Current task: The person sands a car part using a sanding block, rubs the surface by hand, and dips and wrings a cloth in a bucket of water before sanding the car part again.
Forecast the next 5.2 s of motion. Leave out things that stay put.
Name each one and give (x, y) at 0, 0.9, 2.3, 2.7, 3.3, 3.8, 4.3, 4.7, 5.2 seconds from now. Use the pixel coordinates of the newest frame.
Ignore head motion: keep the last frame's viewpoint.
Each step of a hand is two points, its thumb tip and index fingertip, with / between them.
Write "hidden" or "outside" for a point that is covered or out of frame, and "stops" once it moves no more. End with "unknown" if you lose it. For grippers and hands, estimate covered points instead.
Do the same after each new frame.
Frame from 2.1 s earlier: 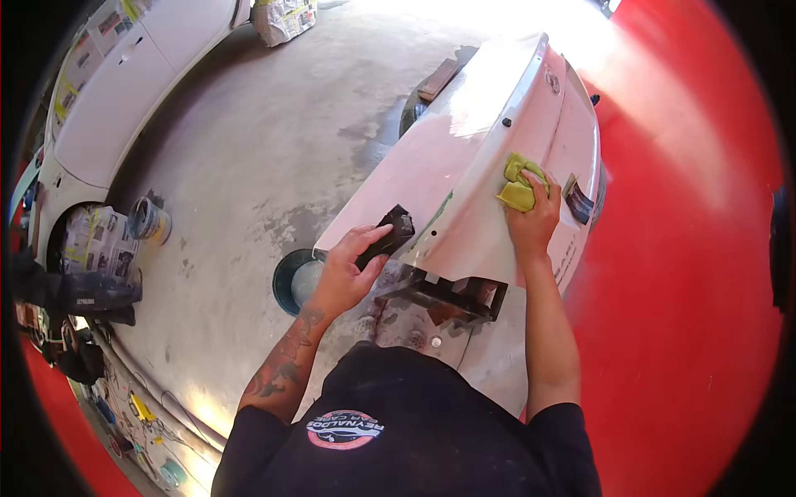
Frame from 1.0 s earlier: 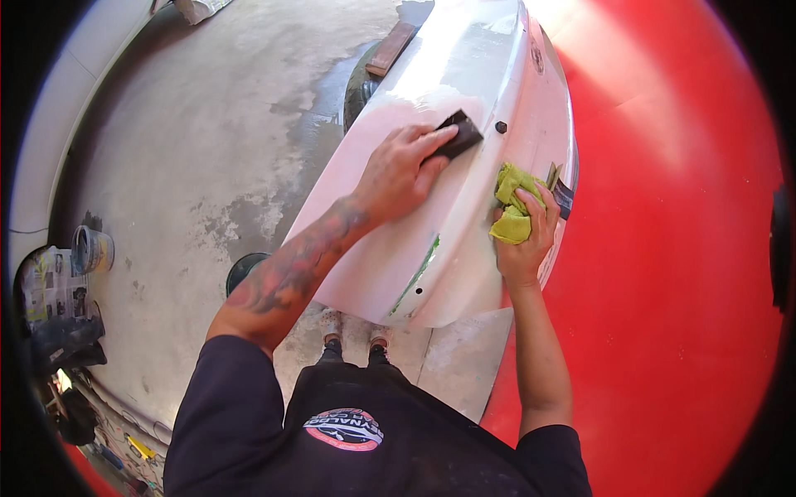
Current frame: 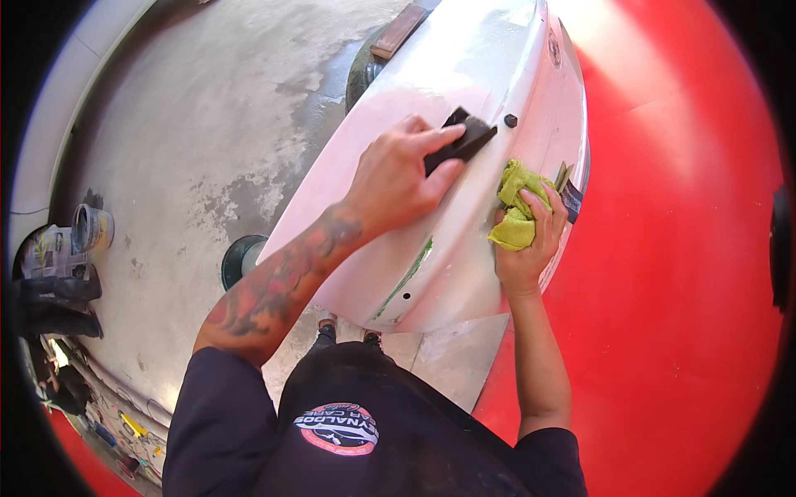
black sanding block wrapped in sandpaper: (461, 140) (437, 87) (370, 86) (366, 124) (352, 96) (283, 210) (283, 210) (341, 117) (341, 127)
left hand: (452, 160)/(457, 125) (429, 115)/(428, 89) (368, 103)/(369, 83) (358, 140)/(363, 114) (347, 110)/(348, 91) (287, 220)/(287, 195) (287, 213)/(288, 189) (335, 133)/(336, 111) (333, 150)/(334, 126)

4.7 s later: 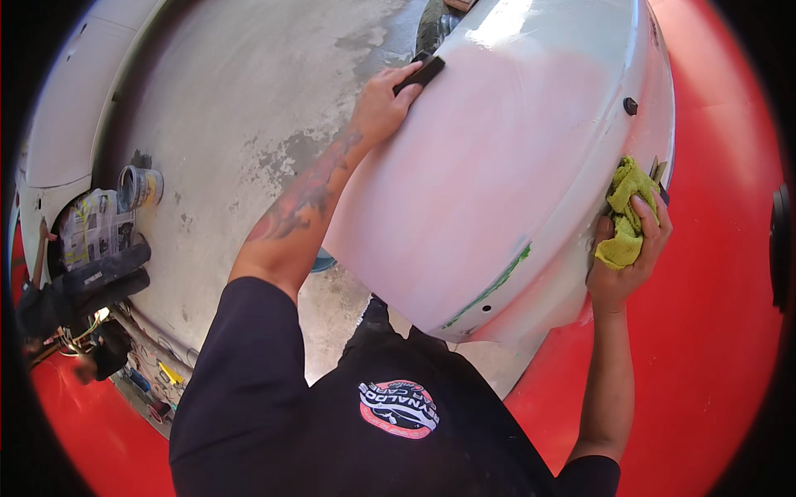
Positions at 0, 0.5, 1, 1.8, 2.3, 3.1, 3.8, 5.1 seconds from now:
black sanding block wrapped in sandpaper: (420, 75) (421, 86) (434, 217) (337, 224) (447, 317) (545, 157) (505, 200) (572, 42)
yellow-green cloth: (628, 212) (627, 208) (626, 204) (632, 205) (622, 205) (600, 195) (597, 197) (591, 190)
left hand: (413, 92)/(415, 68) (411, 111)/(413, 84) (405, 244)/(411, 206) (344, 245)/(340, 217) (428, 319)/(455, 298) (514, 190)/(549, 152) (503, 211)/(524, 168) (581, 57)/(560, 29)
right hand: (604, 216)/(634, 195) (603, 212)/(632, 190) (608, 210)/(633, 189) (613, 207)/(638, 188) (604, 211)/(631, 189) (573, 202)/(610, 183) (572, 200)/(608, 185) (566, 200)/(603, 184)

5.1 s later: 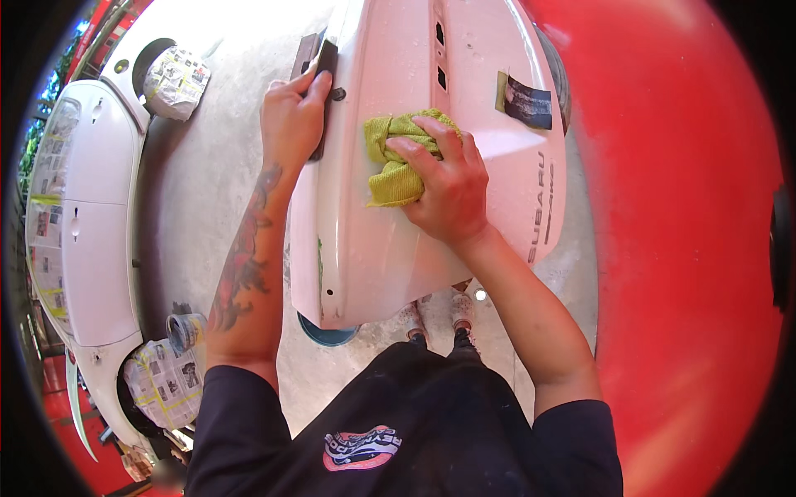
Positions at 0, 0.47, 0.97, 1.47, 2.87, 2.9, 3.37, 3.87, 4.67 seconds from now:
black sanding block wrapped in sandpaper: (322, 70) (313, 150) (333, 119) (331, 218) (341, 229) (339, 191) (342, 214) (336, 137) (346, 147)
yellow-green cloth: (400, 154) (404, 147) (409, 142) (413, 141) (427, 130) (427, 126) (424, 133) (423, 137) (441, 135)
left hand: (327, 75)/(315, 67) (324, 168)/(309, 145) (345, 150)/(325, 122) (350, 251)/(329, 221) (340, 249)/(327, 214) (342, 220)/(329, 182) (336, 230)/(327, 192) (335, 154)/(326, 116) (342, 160)/(331, 123)
right hand: (393, 177)/(396, 143) (404, 168)/(399, 133) (402, 164)/(401, 128) (413, 159)/(408, 126) (418, 148)/(425, 126) (421, 149)/(428, 126) (413, 148)/(418, 123) (411, 150)/(418, 126) (430, 148)/(436, 125)

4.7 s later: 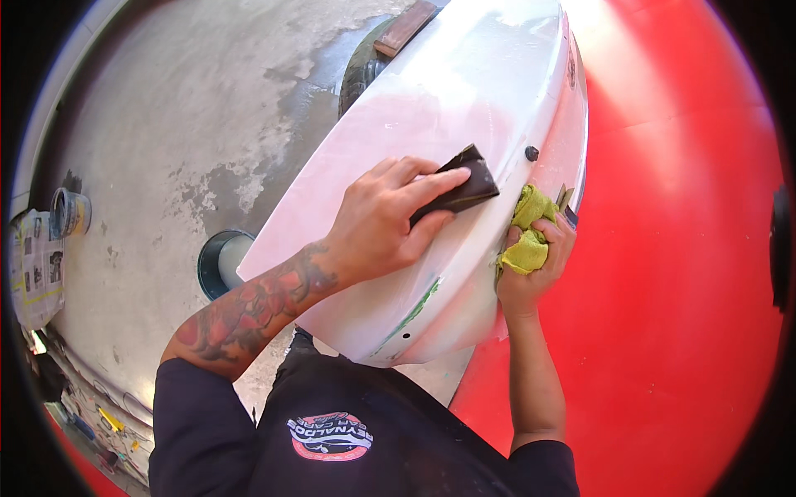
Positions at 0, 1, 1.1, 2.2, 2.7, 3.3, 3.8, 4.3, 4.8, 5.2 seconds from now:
black sanding block wrapped in sandpaper: (460, 184) (377, 159) (358, 108) (286, 168) (253, 233) (236, 266) (312, 266) (248, 270) (389, 353) (430, 126)
yellow-green cloth: (529, 230) (532, 237) (526, 235) (524, 234) (529, 235) (535, 224) (539, 218) (539, 211) (540, 212) (524, 210)
left hand: (444, 189)/(463, 150) (371, 169)/(381, 136) (356, 125)/(360, 100) (291, 178)/(291, 153) (259, 240)/(259, 213) (240, 270)/(238, 246) (300, 290)/(300, 260) (261, 284)/(256, 259) (370, 367)/(391, 349) (416, 163)/(434, 132)
right hand: (508, 228)/(533, 222) (512, 234)/(537, 227) (504, 232)/(529, 224) (503, 231)/(528, 223) (506, 232)/(534, 222) (516, 223)/(537, 213) (523, 214)/(542, 206) (526, 213)/(544, 203) (524, 212)/(544, 202) (505, 214)/(529, 202)

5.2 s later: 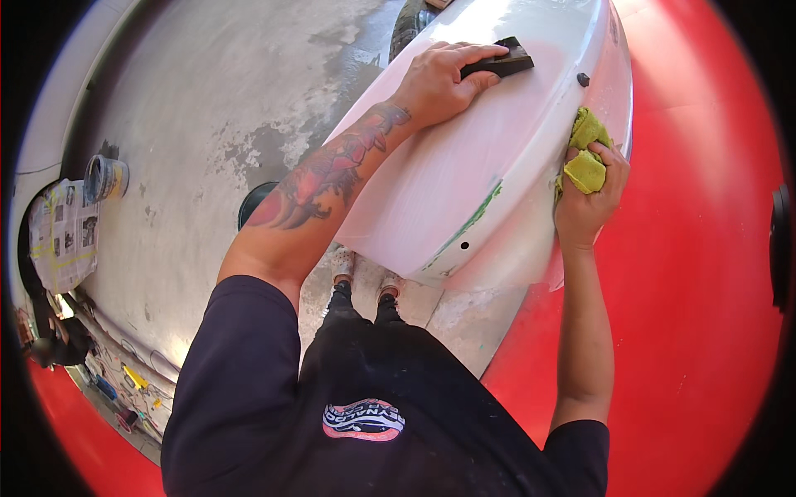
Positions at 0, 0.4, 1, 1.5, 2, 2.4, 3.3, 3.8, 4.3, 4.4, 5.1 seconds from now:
black sanding block wrapped in sandpaper: (500, 61) (432, 194) (392, 155) (367, 200) (362, 227) (454, 86) (542, 50) (505, 88) (448, 142) (449, 68) (416, 45)
yellow-green cloth: (586, 152) (588, 161) (597, 162) (604, 167) (601, 168) (593, 165) (569, 158) (575, 163) (585, 170) (582, 169) (596, 159)
left hand: (486, 94)/(503, 66) (414, 211)/(434, 175) (377, 175)/(391, 142) (351, 210)/(366, 178) (352, 242)/(363, 207) (438, 117)/(450, 86) (529, 69)/(539, 43) (489, 104)/(506, 70) (435, 154)/(453, 118) (443, 85)/(453, 58) (411, 65)/(415, 44)
right hand: (568, 155)/(591, 144) (571, 162)/(592, 153) (578, 159)/(599, 151) (591, 163)/(607, 157) (587, 167)/(606, 159) (574, 164)/(598, 158) (548, 156)/(578, 149) (551, 160)/(582, 154) (567, 169)/(592, 161) (564, 167)/(589, 160) (588, 153)/(606, 146)

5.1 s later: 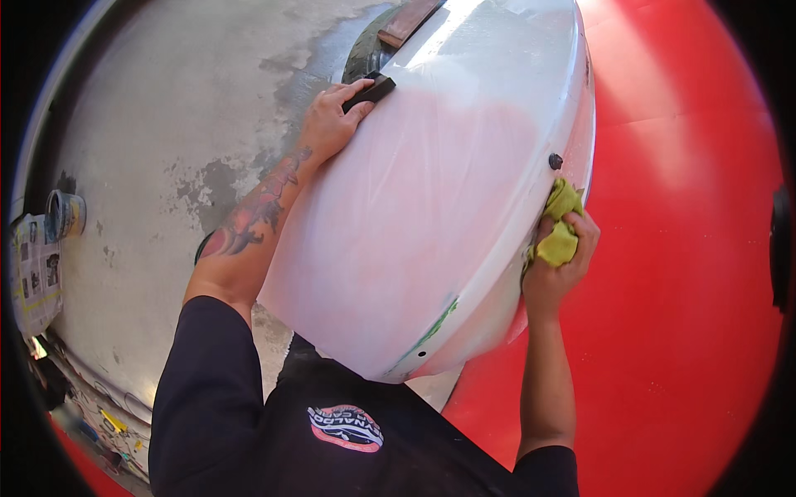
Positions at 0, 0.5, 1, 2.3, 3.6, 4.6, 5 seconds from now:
black sanding block wrapped in sandpaper: (371, 92) (208, 299) (233, 346) (232, 363) (212, 328) (549, 294) (530, 285)
yellow-green cloth: (560, 222) (529, 91) (516, 127) (423, 87) (353, 271) (523, 263) (513, 261)
left hand: (365, 116)/(370, 91) (212, 309)/(208, 295) (234, 352)/(229, 341) (235, 367)/(229, 358) (215, 335)/(209, 322) (458, 374)/(487, 327) (411, 298)/(415, 219)
right hand: (551, 216)/(571, 208) (539, 105)/(521, 83) (530, 151)/(513, 126) (409, 106)/(418, 81) (357, 311)/(348, 274) (592, 290)/(576, 266) (569, 284)/(559, 262)

